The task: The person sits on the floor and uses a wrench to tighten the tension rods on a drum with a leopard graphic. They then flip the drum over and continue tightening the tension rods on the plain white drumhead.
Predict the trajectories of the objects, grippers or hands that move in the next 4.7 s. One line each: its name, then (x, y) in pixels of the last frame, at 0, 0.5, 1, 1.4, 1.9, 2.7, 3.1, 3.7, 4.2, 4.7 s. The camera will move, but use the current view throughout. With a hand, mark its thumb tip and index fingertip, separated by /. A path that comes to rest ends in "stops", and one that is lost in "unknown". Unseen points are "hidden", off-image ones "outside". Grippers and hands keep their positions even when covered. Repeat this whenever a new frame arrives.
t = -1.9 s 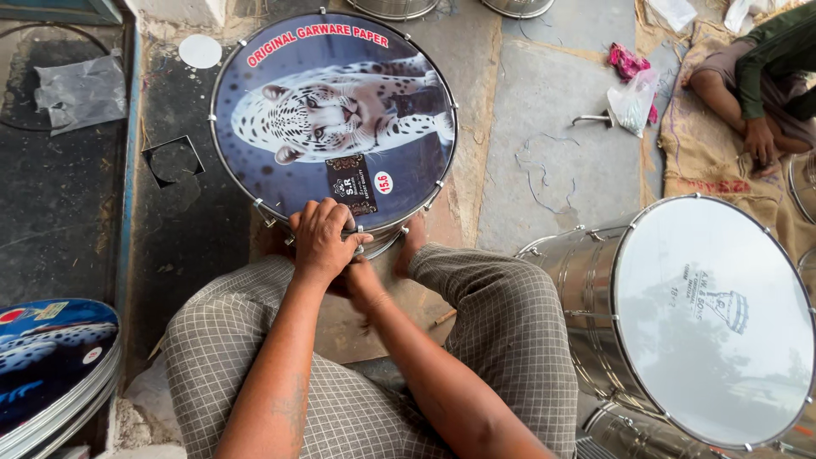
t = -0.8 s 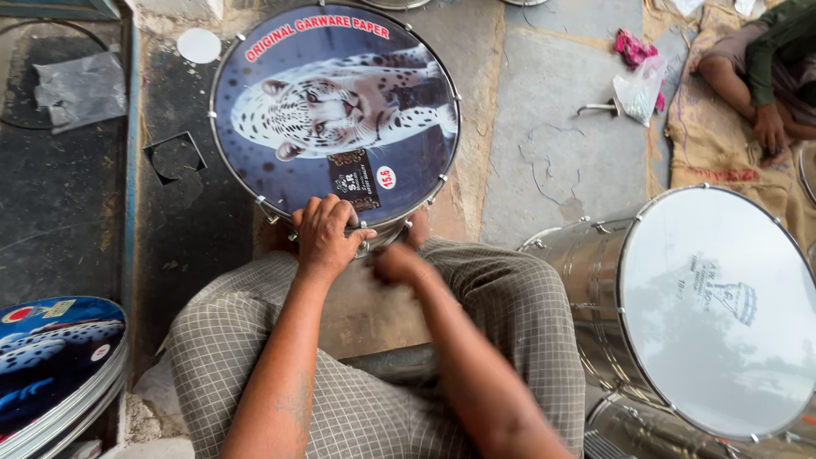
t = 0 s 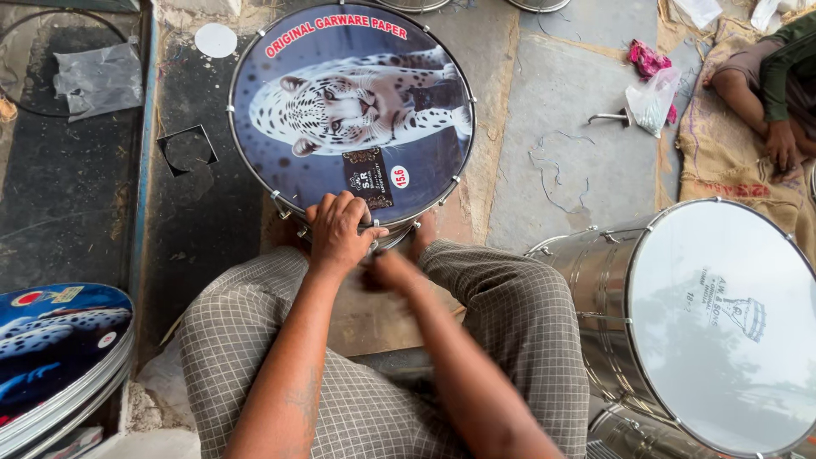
small steel wrench: (367, 270) (358, 268) (388, 251) (362, 266) (367, 267) stops
right hand: (367, 273)/(363, 269) (347, 275)/(345, 273) (387, 256)/(390, 260) (347, 274)/(345, 272) (346, 248)/(341, 248) (368, 277)/(364, 279) (337, 245)/(336, 239) (359, 276)/(357, 273) (355, 248)/(349, 242) (367, 280)/(365, 280)

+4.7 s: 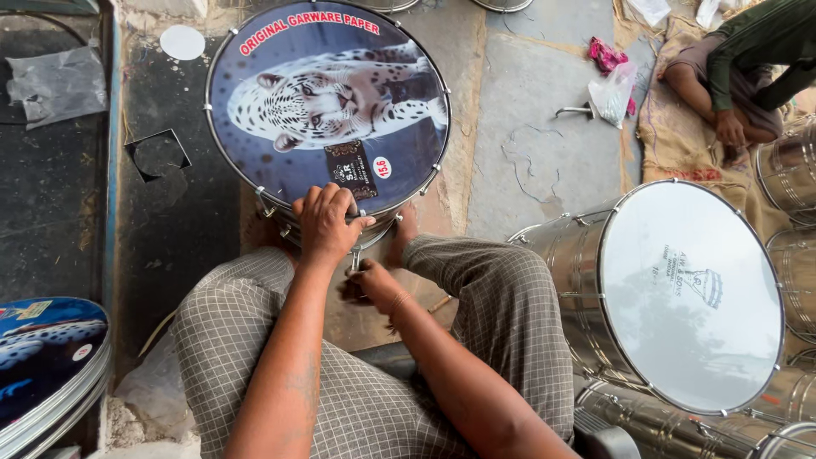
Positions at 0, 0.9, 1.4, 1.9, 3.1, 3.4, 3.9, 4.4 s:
small steel wrench: (354, 264) (371, 250) hidden hidden (366, 245) (366, 248) (351, 281) (392, 239)
left hand: (373, 221)/(349, 213) (373, 220)/(350, 211) (372, 222)/(349, 212) (372, 221)/(350, 213) (375, 220)/(353, 209) (374, 219)/(352, 209) (391, 236)/(386, 166) (236, 166)/(236, 176)
right hand: (353, 274)/(352, 274) (365, 250)/(370, 267) (322, 243)/(317, 238) (362, 260)/(364, 265) (365, 249)/(368, 259) (363, 249)/(364, 262) (353, 284)/(353, 295) (402, 203)/(397, 199)

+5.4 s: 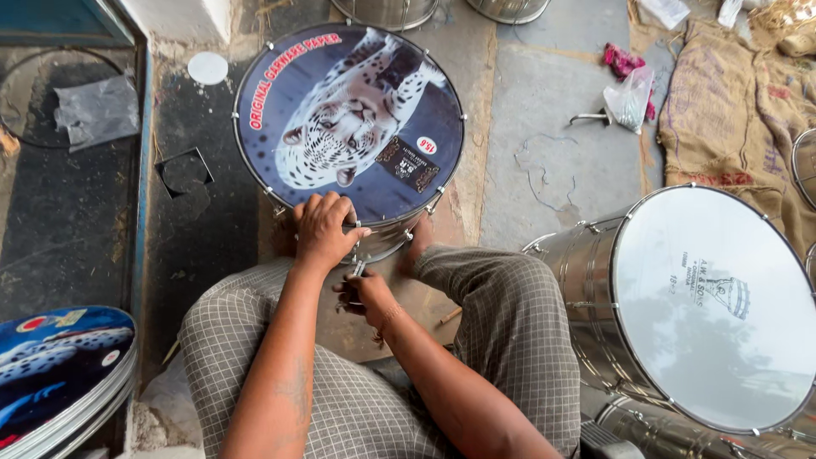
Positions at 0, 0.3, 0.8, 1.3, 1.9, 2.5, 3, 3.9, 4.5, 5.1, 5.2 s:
small steel wrench: (357, 272) (348, 263) (348, 267) (348, 270) (372, 256) (372, 264) (372, 272) (371, 263) (376, 258) (352, 271) (351, 271)
right hand: (349, 278)/(348, 277) (326, 261)/(325, 256) (378, 269)/(369, 266) (336, 278)/(335, 271) (381, 258)/(379, 266) (330, 245)/(331, 237) (372, 279)/(370, 282) (366, 274)/(365, 275) (381, 266)/(372, 266) (347, 278)/(348, 277) (343, 276)/(343, 273)

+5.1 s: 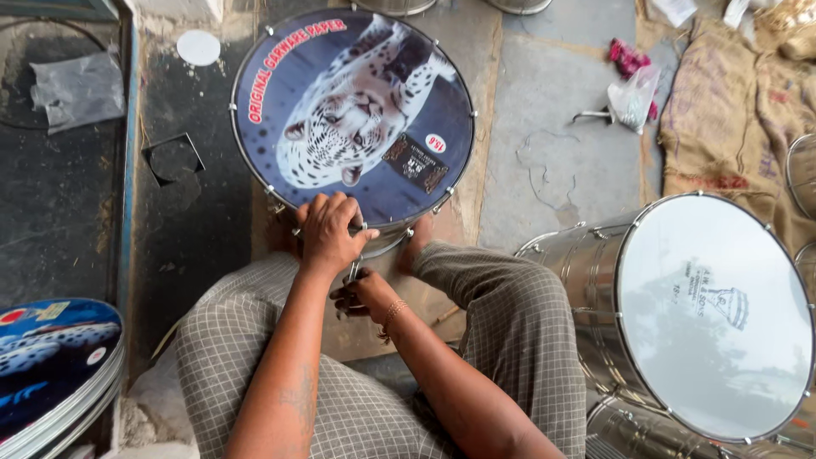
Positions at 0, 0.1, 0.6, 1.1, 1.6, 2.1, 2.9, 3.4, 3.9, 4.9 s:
steel drum with leopard and white drumheads: (352, 129) (353, 131) (357, 131) (359, 143) (359, 143) (359, 143) (365, 131) (318, 105) (281, 104) (388, 108)
small steel wrench: (351, 275) (349, 275) (366, 269) (384, 262) (403, 256) (397, 252) (481, 162) (411, 132) hidden hidden
left hand: (378, 235)/(355, 225) (378, 236)/(355, 227) (377, 238)/(354, 228) (412, 219)/(382, 176) (377, 209)/(312, 170) (399, 222)/(357, 175) (392, 202)/(347, 157) (304, 142)/(298, 122) (252, 84)/(229, 65) (260, 167)/(249, 182)
right hand: (346, 283)/(346, 281) (341, 280)/(340, 277) (355, 260)/(352, 267) (377, 265)/(383, 272) (393, 265)/(402, 265) (394, 262)/(403, 260) (468, 158)/(472, 166) (404, 142)/(399, 139) (396, 208)/(398, 223) (474, 53)/(492, 51)

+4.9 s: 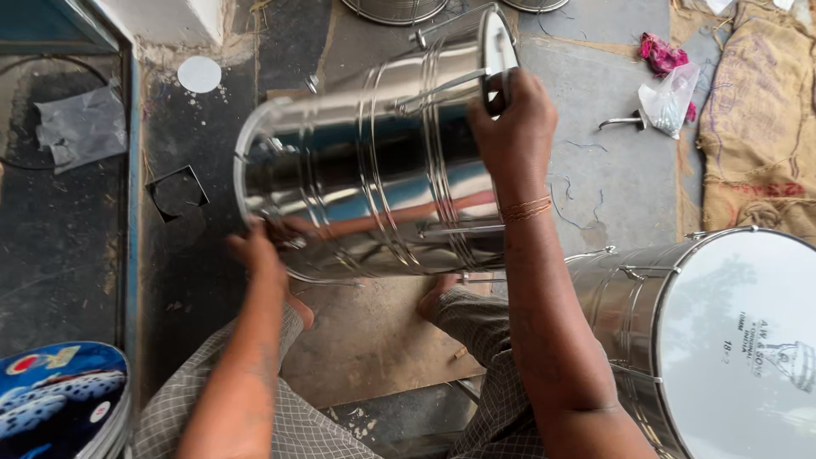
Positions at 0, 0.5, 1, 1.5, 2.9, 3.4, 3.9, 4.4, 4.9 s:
steel drum with leopard and white drumheads: (380, 163) (413, 171) (383, 248) (372, 344) (336, 245) (331, 228) (335, 218) stops
small steel wrench: hidden (338, 107) (251, 309) (254, 387) (408, 362) (411, 315) (413, 283) (406, 289) (399, 295)
left hand: (252, 215)/(243, 227) (281, 259)/(279, 272) (309, 318)/(318, 317) (123, 361)/(113, 339) (388, 314)/(377, 307) (383, 306)/(373, 301) stops
right hand: (475, 99)/(497, 97) (358, 145)/(370, 132) (283, 314)/(287, 301) (280, 390)/(280, 377) (400, 361)/(397, 352) (347, 320)/(341, 319) (394, 310)/(394, 305) (354, 302)/(351, 301) (334, 322)/(335, 302)

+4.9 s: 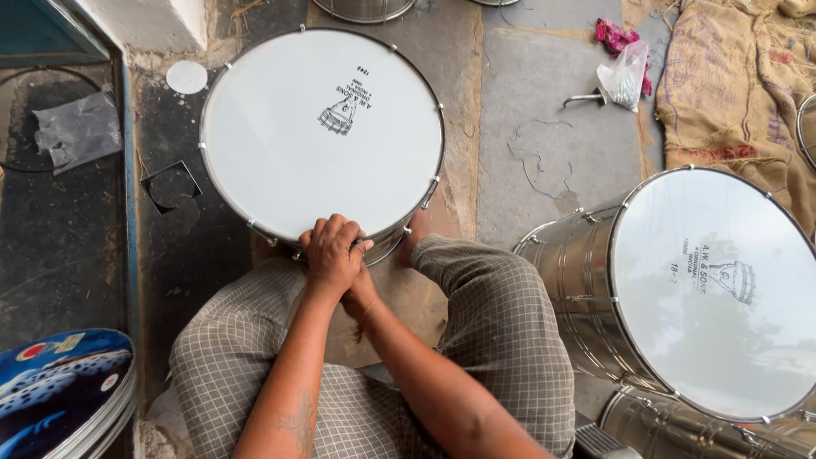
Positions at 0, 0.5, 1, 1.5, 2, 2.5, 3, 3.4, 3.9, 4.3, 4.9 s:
small steel wrench: (388, 255) (383, 262) (386, 259) (389, 256) (392, 252) (376, 268) (359, 284) (365, 279) (372, 273) (377, 268) (383, 263)
right hand: (329, 277)/(329, 260) (379, 276)/(389, 273) (353, 282)/(353, 274) (344, 293)/(338, 281) (393, 264)/(398, 268) (329, 277)/(335, 256) (352, 312)/(350, 306) (333, 264)/(334, 259) (371, 282)/(374, 287) (330, 272)/(332, 261) (338, 274)/(335, 275)

